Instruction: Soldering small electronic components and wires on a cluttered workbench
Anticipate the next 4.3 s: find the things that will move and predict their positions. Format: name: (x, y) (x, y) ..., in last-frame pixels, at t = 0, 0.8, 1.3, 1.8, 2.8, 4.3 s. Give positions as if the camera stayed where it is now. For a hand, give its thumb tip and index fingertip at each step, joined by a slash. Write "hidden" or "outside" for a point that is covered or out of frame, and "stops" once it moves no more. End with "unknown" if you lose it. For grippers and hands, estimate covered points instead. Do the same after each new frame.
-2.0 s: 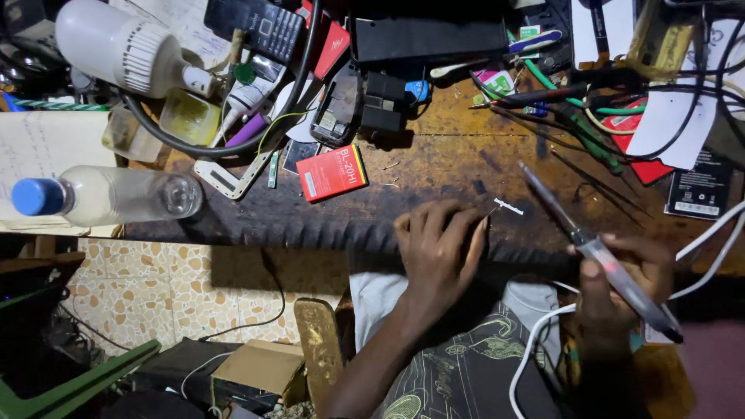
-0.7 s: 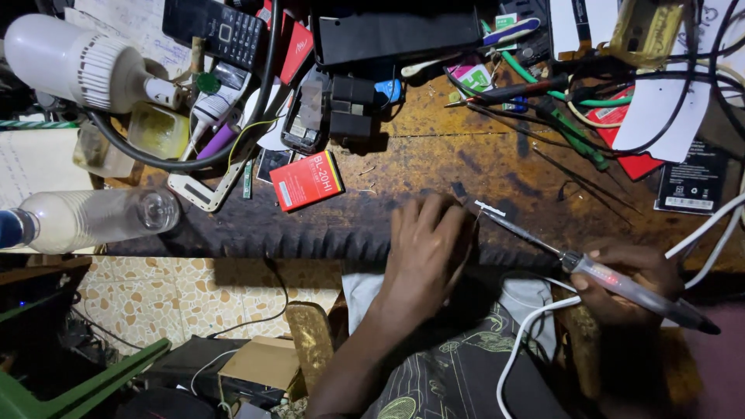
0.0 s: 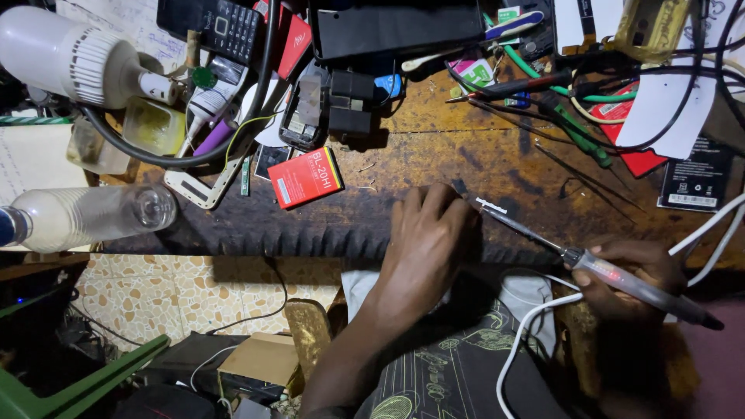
soldering iron with translucent handle: (588, 262) (605, 252) stops
tiny component with thin wire leads: (458, 210) (428, 205) (424, 233) (429, 232) (436, 225) hidden
left hand: (449, 237)/(463, 214) (418, 211)/(426, 210) (437, 253)/(409, 227) (430, 241)/(423, 221) (423, 230)/(433, 206) (406, 236)/(441, 214)
right hand: (580, 272)/(599, 251) (605, 257)/(625, 243) (606, 257)/(626, 242) (605, 263)/(626, 245) stops

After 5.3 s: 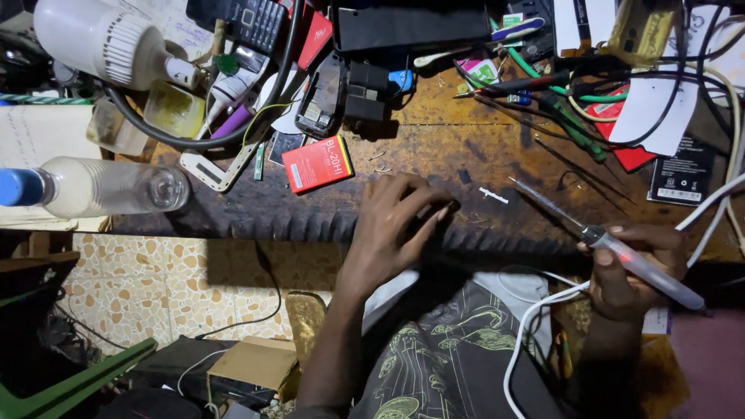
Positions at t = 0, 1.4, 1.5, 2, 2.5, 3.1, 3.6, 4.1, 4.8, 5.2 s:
left hand: (445, 212)/(451, 201) (430, 214)/(464, 204) (425, 219)/(463, 204) (443, 206)/(465, 206) (438, 209)/(464, 204) (452, 209)/(464, 208) (437, 236)/(462, 195) (451, 216)/(448, 200) (443, 236)/(458, 211) (466, 210)/(450, 215)

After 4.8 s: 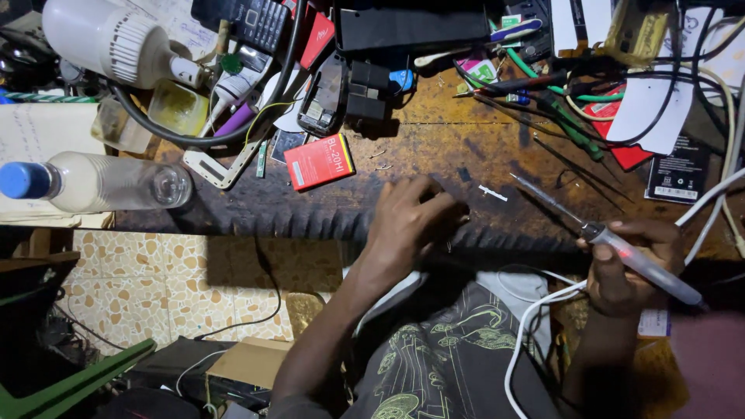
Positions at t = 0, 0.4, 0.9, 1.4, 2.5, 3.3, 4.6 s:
soldering iron with translucent handle: (604, 237) (603, 237) (603, 238) (604, 240) (583, 245) stops
tiny component with thin wire leads: (466, 218) (471, 208) (468, 202) (486, 209) (484, 194) stops
left hand: (442, 230)/(457, 205) (465, 204)/(448, 209) (472, 232)/(474, 211) (483, 219)/(476, 208) (481, 205)/(470, 200) stops
right hand: (602, 250)/(623, 229) (604, 248)/(621, 229) (603, 250)/(623, 231) (605, 253)/(624, 233) (580, 249)/(589, 229) stops

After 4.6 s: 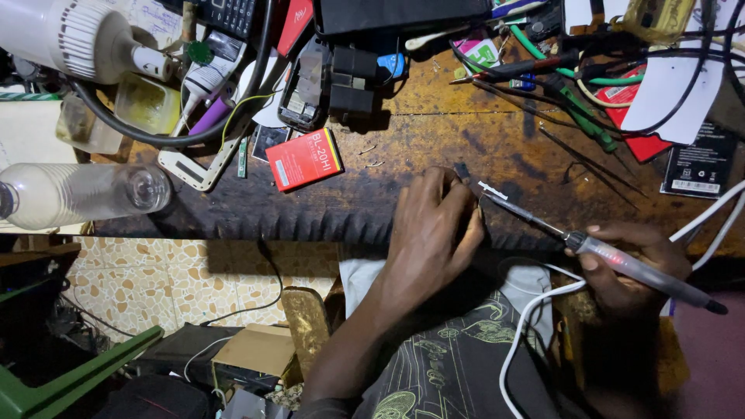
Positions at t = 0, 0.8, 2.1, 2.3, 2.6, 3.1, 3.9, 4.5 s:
soldering iron with translucent handle: (591, 247) (588, 246) (598, 245) (613, 240) (593, 226) (608, 224) (539, 202) (522, 184)
small white circuit strip: (492, 190) (492, 190) (492, 190) (494, 189) (489, 180) (493, 178) (489, 176) (488, 164)
tiny component with thin wire leads: (480, 199) (477, 199) (479, 199) (482, 197) (479, 193) (478, 192) (477, 181) (477, 174)
left hand: (479, 215)/(468, 206) (477, 214)/(464, 204) (477, 210)/(468, 203) (475, 211)/(472, 203) (474, 205)/(467, 199) (475, 240)/(478, 202) (468, 195)/(464, 195) (468, 194)/(467, 183)
right hand: (585, 248)/(599, 229) (581, 248)/(594, 232) (595, 247)/(609, 229) (613, 231)/(574, 253) (587, 258)/(570, 239) (588, 235)/(588, 230) (516, 230)/(517, 212) (507, 207)/(496, 204)

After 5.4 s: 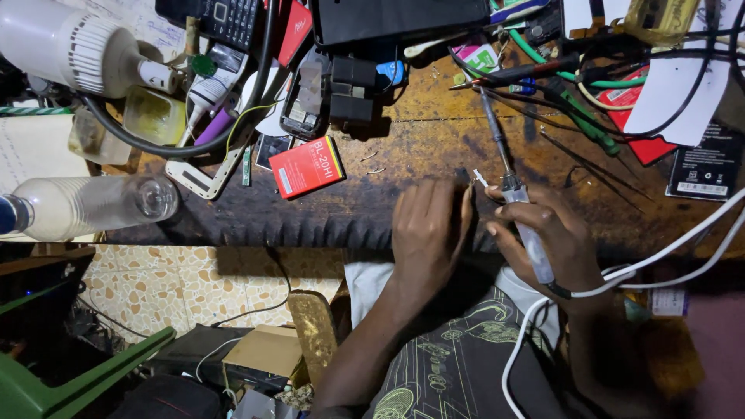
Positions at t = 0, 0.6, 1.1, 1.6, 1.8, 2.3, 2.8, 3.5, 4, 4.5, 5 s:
soldering iron with translucent handle: (514, 196) (512, 196) (512, 196) (521, 196) (611, 195) (610, 177) (598, 173) (594, 174) (596, 173) (594, 173) (609, 175)
right hand: (489, 221)/(494, 215) (487, 221)/(494, 214) (483, 222)/(487, 213) (489, 225)/(496, 212) (615, 193)/(573, 222) (635, 171)/(627, 162) (611, 168)/(601, 161) (603, 169)/(599, 161) (609, 166)/(599, 159) (602, 166)/(598, 161) (627, 175)/(624, 160)

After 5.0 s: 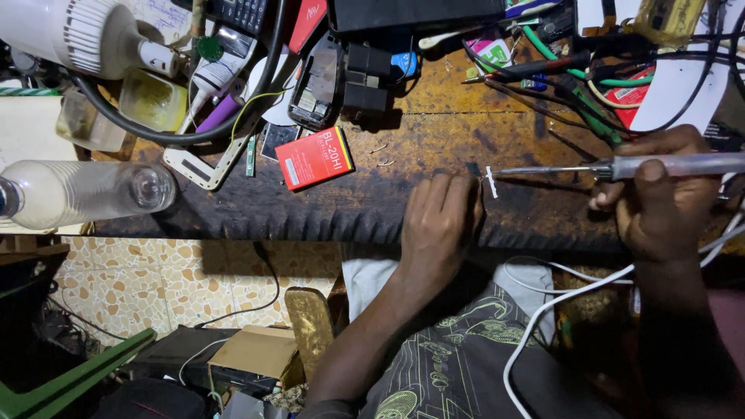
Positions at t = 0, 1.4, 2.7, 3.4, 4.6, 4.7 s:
soldering iron with translucent handle: (624, 168) (620, 180) (523, 197) (522, 196) (608, 212) (605, 212)
left hand: (475, 185)/(470, 193) (484, 179)/(472, 181) (485, 178)/(473, 180) (484, 177)/(473, 177) (481, 178)/(469, 183) (481, 177)/(470, 184)
right hand: (645, 166)/(636, 153) (631, 182)/(624, 169) (511, 222)/(511, 207) (494, 233)/(508, 208) (608, 227)/(611, 205) (612, 220)/(623, 198)

